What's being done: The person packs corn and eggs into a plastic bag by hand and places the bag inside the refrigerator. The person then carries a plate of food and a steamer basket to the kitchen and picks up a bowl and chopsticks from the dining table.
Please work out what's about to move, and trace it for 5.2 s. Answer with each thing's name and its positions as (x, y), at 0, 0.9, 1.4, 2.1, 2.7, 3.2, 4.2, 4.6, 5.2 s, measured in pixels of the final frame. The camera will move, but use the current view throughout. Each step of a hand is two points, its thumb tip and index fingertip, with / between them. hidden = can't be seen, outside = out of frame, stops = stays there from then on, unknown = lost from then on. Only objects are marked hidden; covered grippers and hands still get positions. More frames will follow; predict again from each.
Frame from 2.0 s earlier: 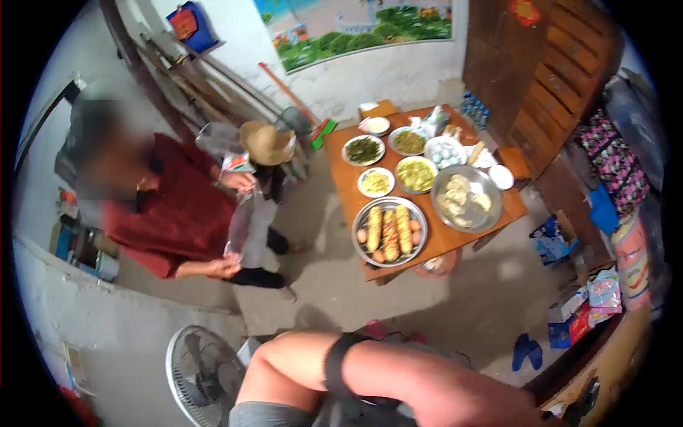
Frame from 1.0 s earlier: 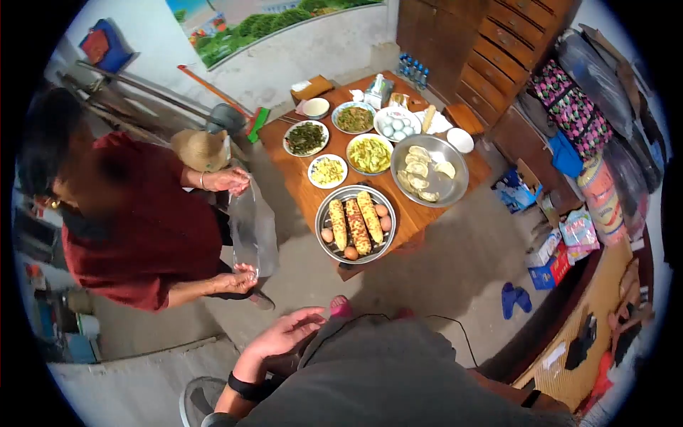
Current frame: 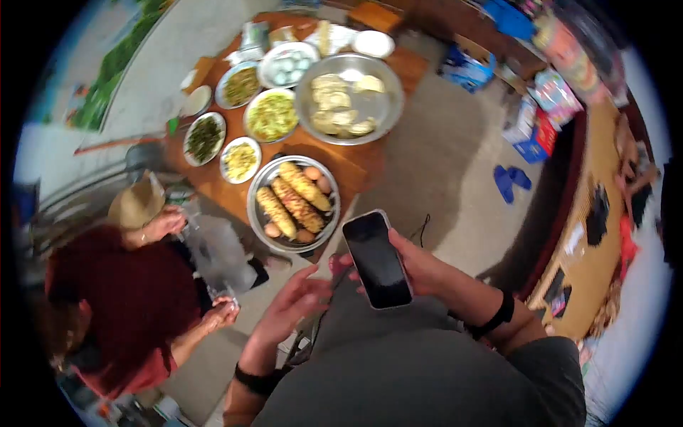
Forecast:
smartphone: (377, 259) (260, 301) (331, 398) (342, 369) (317, 375) hidden hidden hidden hidden
clear plastic bag: (219, 254) (219, 254) (219, 254) (219, 254) (219, 254) (222, 244) (226, 239) stops
yellow corn cob: (276, 212) (276, 212) (276, 212) (276, 212) (276, 212) (276, 212) (225, 252) (216, 240) (216, 239)
red-speckled corn cob: (298, 205) (298, 205) (298, 205) (298, 205) (298, 205) (298, 205) (298, 205) (298, 205) (276, 191)
left hand: (314, 300)/(311, 264) (316, 303)/(264, 263) (341, 385)/(331, 394) (340, 357)/(350, 375) (323, 335)/(313, 330) (250, 278)/(244, 275) (248, 272)/(242, 265) (250, 274)/(248, 273) (247, 276)/(245, 271)
right hand: (386, 231)/(351, 251) (301, 282)/(284, 261) (327, 332)/(325, 327) (389, 327)/(386, 319) (361, 284)/(352, 277) (319, 212)/(330, 210) (216, 256)/(225, 260) (219, 260)/(224, 258) (282, 219)/(269, 188)

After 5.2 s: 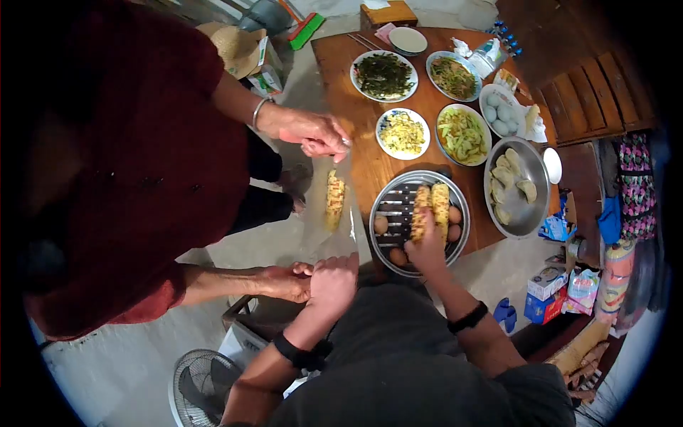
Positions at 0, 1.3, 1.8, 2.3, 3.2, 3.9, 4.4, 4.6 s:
clear plastic bag: (332, 208) (329, 215) (332, 209) (333, 211) (321, 196) (313, 190) stops
red-speckled corn cob: (420, 211) (330, 207) (332, 203) (344, 207) (322, 199) (312, 188) stops
yellow corn cob: (441, 210) (439, 208) (405, 249) (331, 222) (341, 201) (336, 190) stops
brown egg: (398, 256) (398, 256) (398, 256) (398, 256) (391, 252) (409, 246) stops
left hand: (349, 274)/(350, 267) (347, 271)/(345, 270) (350, 272)/(348, 265) (347, 284)/(343, 283) (324, 262)/(325, 260) (346, 257)/(355, 233) (401, 265)/(412, 241) (461, 421)/(492, 406)
right hand: (413, 244)/(430, 210) (431, 225)/(453, 206) (397, 254)/(404, 219) (345, 249)/(358, 208) (394, 261)/(391, 245) (451, 229)/(450, 216) (449, 231)/(446, 210) (428, 221)/(427, 197)

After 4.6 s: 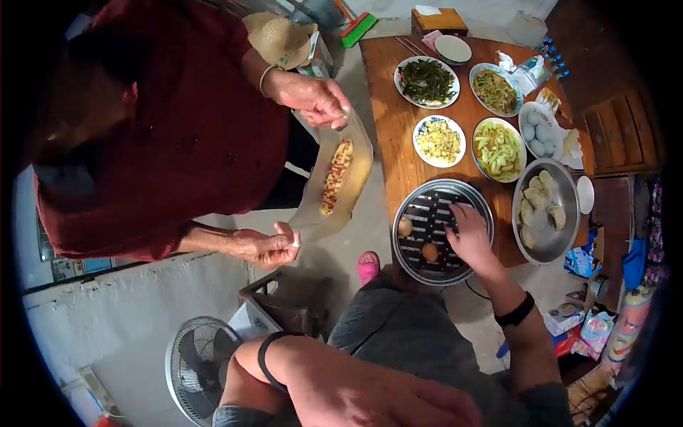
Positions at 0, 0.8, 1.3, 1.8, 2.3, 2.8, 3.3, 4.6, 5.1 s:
clear plastic bag: (335, 179) (361, 198) (411, 249) (431, 306) (459, 369) (463, 337) (500, 368) (506, 412) (492, 356)
red-speckled corn cob: (336, 177) (354, 180) hidden hidden hidden hidden hidden hidden hidden
yellow corn cob: (357, 179) (367, 215) hidden hidden hidden hidden hidden hidden hidden
left hand: (415, 424)/(454, 419) (325, 203)/(336, 212) (315, 225)/(330, 241) (417, 326)/(421, 293) (457, 364)/(463, 327) (479, 326)/(514, 284) (491, 365)/(523, 284) (448, 410)/(468, 415) (457, 354)/(460, 357)
right hand: (450, 229)/(452, 205) (343, 141)/(338, 148) (409, 240)/(389, 244) (412, 332)/(406, 322) (483, 355)/(465, 361) (481, 369)/(484, 335) (543, 348)/(515, 343) outside (519, 400)/(494, 401)

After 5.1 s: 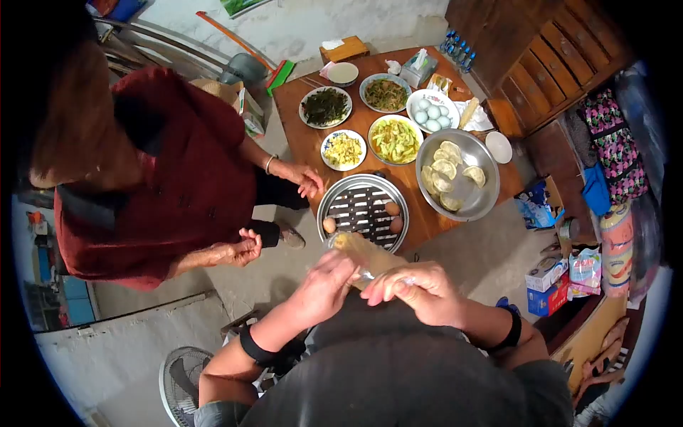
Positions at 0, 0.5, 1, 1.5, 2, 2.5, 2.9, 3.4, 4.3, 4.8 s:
clear plastic bag: (366, 262) (339, 280) (352, 248) (352, 205) (341, 202) (335, 216) (337, 210) (334, 215) (356, 206) (347, 211)
red-speckled corn cob: hidden hidden hidden hidden hidden hidden (325, 206) hidden hidden (341, 197)
brown egg: (329, 225) (329, 225) (329, 225) (329, 225) (329, 225) (329, 225) hidden hidden (334, 210) (358, 217)
brown egg: (357, 239) (357, 239) (357, 239) (357, 239) (359, 247) (373, 234) (351, 225) (355, 220) (361, 211) (357, 203)
left hand: (352, 279)/(349, 276) (354, 284)/(353, 276) (344, 271)/(336, 237) (337, 216)/(338, 203) (315, 227)/(321, 229) (346, 262)/(338, 252) (347, 262)/(340, 255) (358, 276)/(353, 269) (372, 294)/(376, 286) (361, 285)/(362, 277)
right hand: (395, 284)/(383, 299) (365, 289)/(357, 275) (360, 213)/(352, 211) (362, 173)/(359, 173) (356, 248)/(361, 232) (373, 244)/(374, 231) (356, 234)/(350, 217) (361, 220)/(359, 208) (326, 218)/(329, 215) (349, 224)/(353, 205)

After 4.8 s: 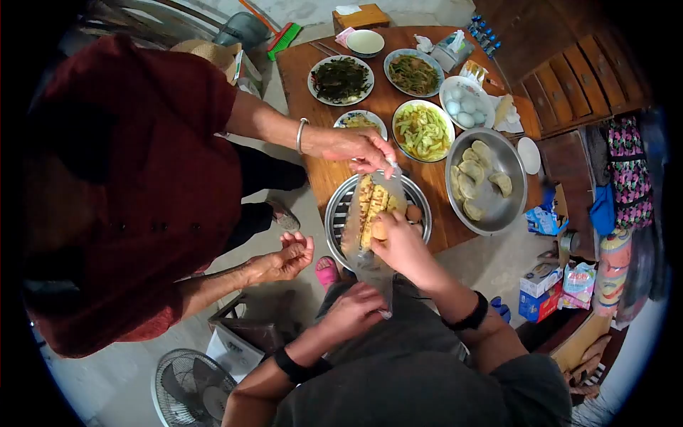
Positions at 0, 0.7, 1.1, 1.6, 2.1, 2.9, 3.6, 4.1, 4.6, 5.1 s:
clear plastic bag: (371, 224) (380, 228) (377, 229) (378, 231) (380, 228) (378, 225) (394, 224) (391, 224) (384, 222) (386, 227)
red-speckled corn cob: (364, 205) (366, 209) (363, 213) (357, 227) (368, 211) (370, 215) hidden hidden hidden hidden
brown egg: (413, 213) (414, 208) (383, 255) (374, 266) (378, 262) hidden hidden hidden hidden hidden
brown egg: (416, 232) (416, 232) (416, 232) (418, 235) (405, 253) hidden hidden hidden hidden hidden
left hand: (382, 316)/(385, 308) (381, 313)/(384, 304) (380, 314)/(382, 306) (372, 304)/(372, 298) (377, 305)/(377, 299) (355, 272)/(356, 267) (380, 226)/(381, 218) (408, 232)/(415, 227) (392, 229)/(404, 212) (351, 241)/(355, 234)
right hand: (371, 240)/(378, 216) (414, 217)/(413, 208) (389, 265)/(385, 246) (418, 242)/(418, 237) (404, 259)/(404, 238) (353, 184)/(344, 172) (399, 239)/(394, 238) (397, 255)/(388, 256) (401, 230)/(395, 221) (424, 236)/(422, 236)

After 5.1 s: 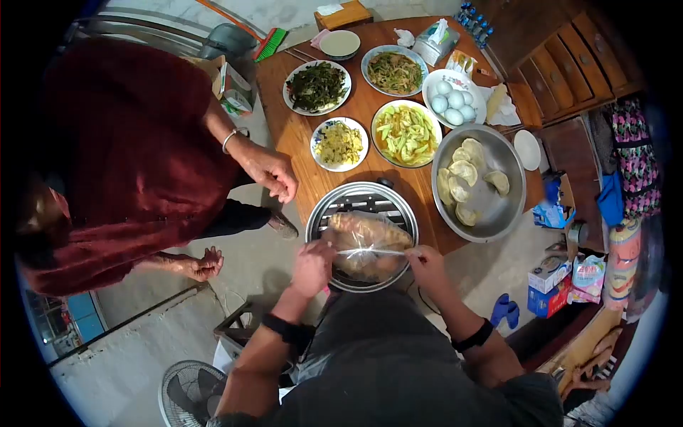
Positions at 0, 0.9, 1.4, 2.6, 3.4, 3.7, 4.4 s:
clear plastic bag: (366, 243) (364, 238) (367, 241) (209, 361) (82, 308) (69, 290) (57, 287)
left hand: (330, 259)/(334, 252) (367, 251)/(367, 258) (334, 226)/(337, 236) (231, 371)/(220, 355) (82, 315)/(79, 311) (71, 292)/(67, 288) (59, 292)/(57, 290)
right hand: (407, 251)/(406, 250) (375, 253)/(374, 248) (392, 248)/(397, 251) (219, 386)/(205, 373) (92, 274)/(94, 270) (88, 263)/(95, 270) unknown

